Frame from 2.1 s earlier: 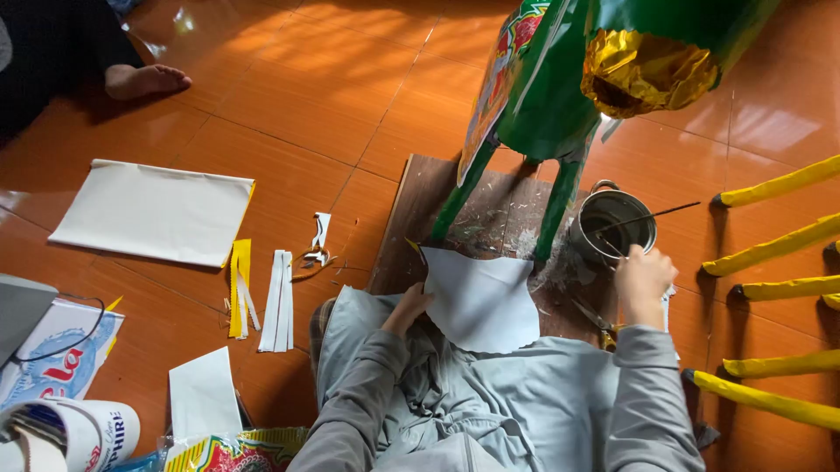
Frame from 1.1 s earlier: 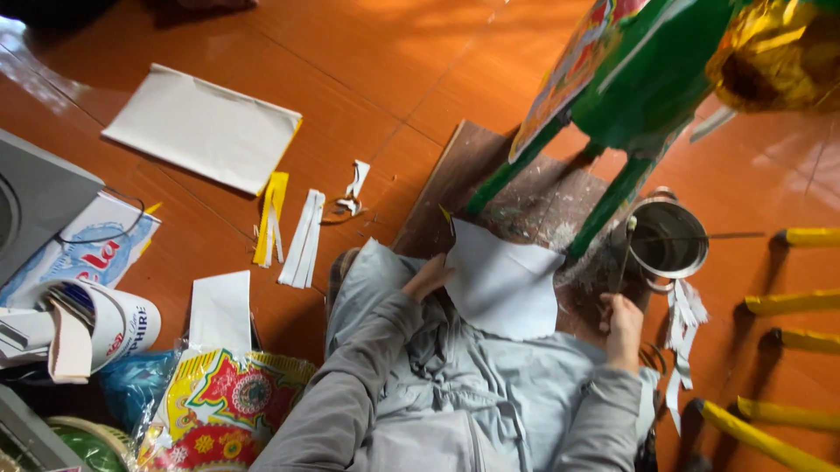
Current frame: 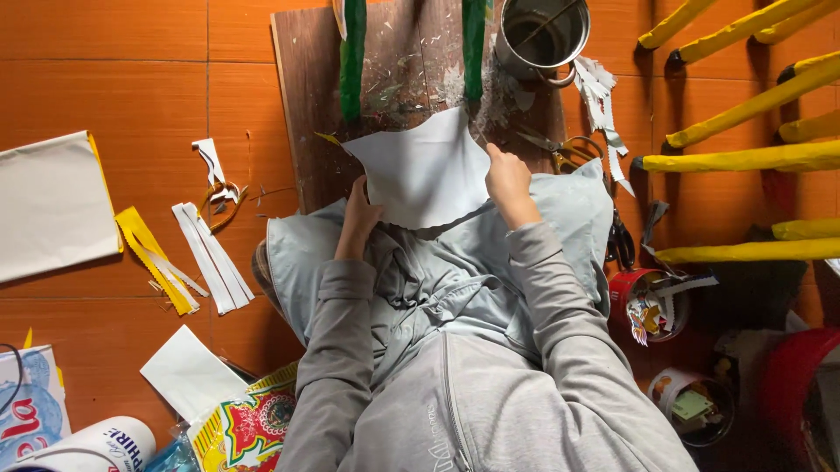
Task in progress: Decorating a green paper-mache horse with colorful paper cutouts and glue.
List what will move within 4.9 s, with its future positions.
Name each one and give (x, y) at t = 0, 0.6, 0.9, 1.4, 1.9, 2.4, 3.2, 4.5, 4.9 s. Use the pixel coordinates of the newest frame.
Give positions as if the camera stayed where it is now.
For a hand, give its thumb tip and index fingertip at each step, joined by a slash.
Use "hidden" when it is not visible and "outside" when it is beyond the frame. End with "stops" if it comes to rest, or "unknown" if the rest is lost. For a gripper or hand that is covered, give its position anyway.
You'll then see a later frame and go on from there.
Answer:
red and green patterned paper cutout with white back: (420, 170) (424, 163) (421, 164) (421, 165) (411, 167) (394, 182) (394, 182) (375, 169) (382, 164)
glue stick with white swab tip: (483, 144) (390, 165) (370, 166) (385, 210) (409, 220) (404, 178) hidden (448, 185) (380, 205)
left hand: (386, 204)/(365, 173) (375, 190)/(356, 180) (371, 187)/(366, 182) (351, 176)/(355, 183) (326, 161)/(340, 168) (248, 214)/(248, 215) (219, 226)/(219, 220) (343, 184)/(332, 184) (346, 179)/(329, 177)
right hand: (498, 162)/(489, 146) (424, 195)/(405, 177) (406, 198)/(388, 180) (423, 239)/(408, 223) (448, 247)/(427, 227) (421, 235)/(410, 227) (356, 361)/(349, 370) (477, 218)/(470, 201) (418, 234)/(410, 219)

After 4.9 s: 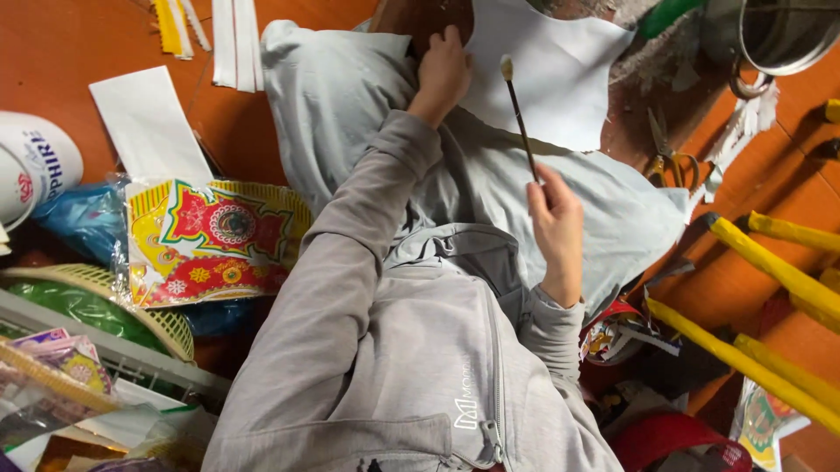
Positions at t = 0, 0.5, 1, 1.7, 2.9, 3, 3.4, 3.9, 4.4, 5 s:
red and green patterned paper cutout with white back: (541, 76) (535, 78) (565, 77) (564, 80) (573, 93) (574, 95) (573, 94) (561, 98) (561, 108) (550, 112)
glue stick with white swab tip: (521, 127) (282, 183) (575, 70) (635, 67) (660, 154) (657, 154) (793, 99) stops
left hand: (469, 54)/(454, 37) (465, 57)/(454, 43) (477, 74)/(453, 56) (479, 88)/(474, 72) (479, 93)/(471, 66) (482, 91)/(472, 67) (486, 80)/(470, 59) (492, 91)/(499, 52) (506, 110)/(516, 53) (540, 131)/(552, 63)
right hand: (535, 185)/(538, 164) (342, 212)/(339, 197) (564, 126)/(576, 101) (613, 132)/(617, 97) (688, 177)/(684, 164) (681, 181)/(676, 170) (762, 166)/(759, 139) (550, 96)/(578, 56) (549, 66)/(564, 41) (559, 8)/(565, 5)

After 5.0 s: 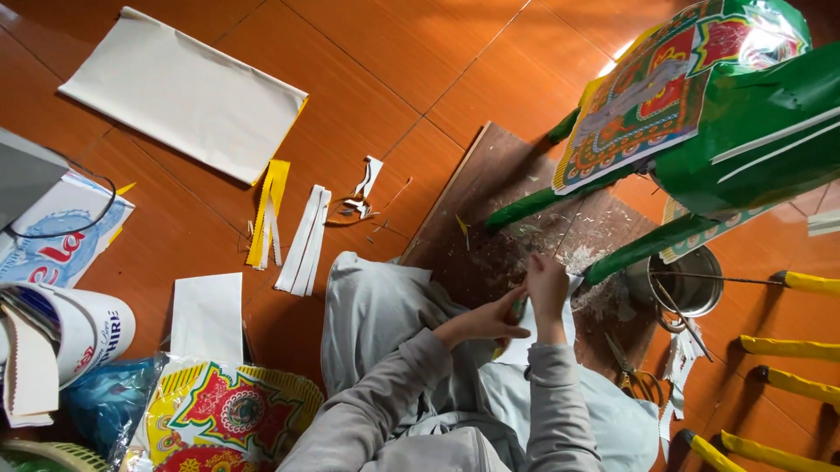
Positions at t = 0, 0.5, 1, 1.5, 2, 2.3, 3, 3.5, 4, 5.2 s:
red and green patterned paper cutout with white back: (532, 321) (531, 287) (545, 352) (640, 257) (654, 238) (650, 248) hidden hidden (672, 218) (637, 201)
green paper-mache horse: (715, 131) (715, 131) (715, 131) (715, 131) (715, 131) (715, 131) (735, 173) (638, 159) (665, 153) (645, 116)
left hand: (526, 335)/(529, 288) (499, 254)/(509, 244) (494, 225)/(514, 241) (589, 139)/(598, 140) (622, 91)/(633, 94) (625, 97)/(635, 92) (624, 97)/(641, 91) (628, 103)/(639, 95) (544, 129)/(551, 119) (607, 63)/(609, 42)
right hand: (529, 255)/(533, 254) (539, 322)/(535, 310) (613, 357)/(599, 333) (788, 259)/(771, 252) (806, 216)/(797, 204) (792, 207)/(782, 198) (797, 220)/(800, 183) (775, 210)/(765, 176) (833, 180)/(804, 179) (751, 163)/(763, 151)

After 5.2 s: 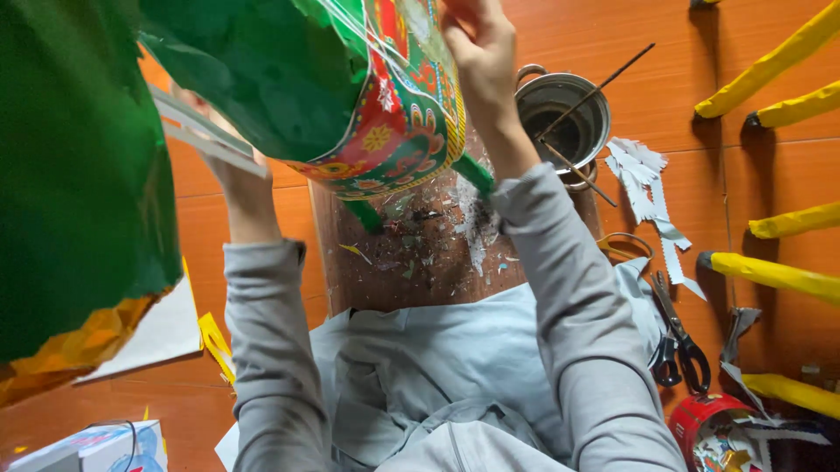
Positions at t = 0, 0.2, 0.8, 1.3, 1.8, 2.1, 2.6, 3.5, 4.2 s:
red and green patterned paper cutout with white back: (391, 142) (377, 157) (391, 157) (379, 143) (365, 155) (369, 150) (359, 135) (380, 143) (414, 172)
green paper-mache horse: (295, 85) (287, 98) (352, 138) (328, 125) (297, 143) (303, 136) (275, 123) (314, 144) (372, 95)
left hand: (220, 78)/(213, 51) (249, 176)/(250, 144) (304, 158)/(328, 121) (490, 176)/(465, 139) (489, 162)/(487, 147) (489, 167)/(487, 148) (403, 158)/(414, 141) (310, 130)/(326, 64) (386, 178)/(360, 154)
right hand: (444, 11)/outside (474, 84)/(455, 76) (501, 158)/(498, 135) (421, 126)/outside (396, 138)/outside (401, 97)/(394, 26) (342, 112)/outside (528, 61)/outside (485, 157)/(492, 128)

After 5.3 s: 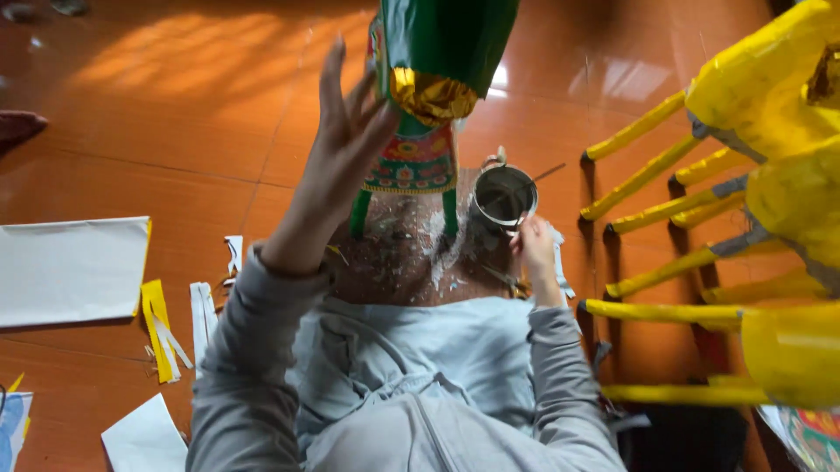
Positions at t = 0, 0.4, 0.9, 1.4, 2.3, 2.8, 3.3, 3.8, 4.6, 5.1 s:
glue stick with white swab tip: (514, 232) (598, 137) (560, 106) (571, 74) (551, 37) (511, 103) (539, 136) (562, 126) (552, 93) (549, 102)
green paper-mache horse: (423, 105) (443, 110) (451, 82) (448, 66) (442, 80) (447, 87) (444, 83) (445, 76) (442, 84) (440, 96)
left hand: (387, 113)/(338, 42) (470, 75)/outside (441, 70)/(426, 27) (443, 102)/(423, 47) (443, 114)/(420, 59) (450, 123)/(429, 62) (445, 129)/(424, 63) (442, 133)/(418, 61) (438, 132)/(415, 59) (430, 137)/(410, 65)
right hand: (525, 219)/(519, 218) (601, 196)/(604, 181) (603, 146)/(601, 129) (603, 115)/(597, 105) (673, 81)/(668, 68) (543, 127)/(556, 128) (615, 157)/(607, 141) (602, 150)/(613, 148) (616, 112)/(610, 110) (572, 131)/(582, 127)

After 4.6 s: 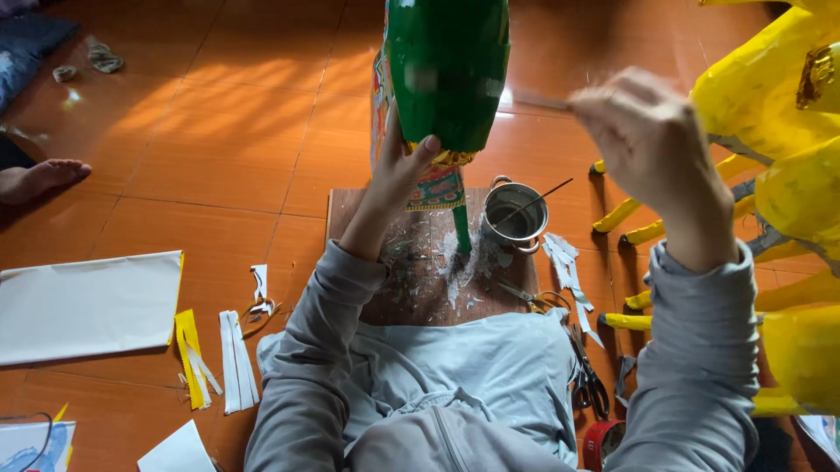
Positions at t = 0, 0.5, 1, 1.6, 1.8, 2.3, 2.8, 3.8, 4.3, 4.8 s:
glue stick with white swab tip: (522, 97) (531, 113) (537, 224) (517, 209) (476, 193) (432, 195) (489, 190) (468, 190) (426, 191) (463, 197)
green paper-mache horse: (437, 105) (437, 115) (449, 127) (444, 98) (441, 97) (442, 96) (445, 95) (440, 100) (448, 108) (436, 100)
left hand: (433, 142)/(413, 85) (426, 147)/(409, 91) (410, 129)/(412, 103) (411, 132)/(433, 109) (384, 121)/(432, 116) (376, 112)/(437, 112) (419, 128)/(438, 110) (409, 123)/(428, 110) (369, 112)/(435, 110) (393, 125)/(421, 110)
right hand: (582, 111)/(577, 110) (556, 139)/(564, 134) (532, 239)/(532, 241) (516, 246)/(506, 236) (480, 255)/(467, 239) (439, 251)/(432, 240) (483, 245)/(478, 232) (463, 238)/(457, 227) (418, 251)/(416, 234) (464, 241)/(444, 236)

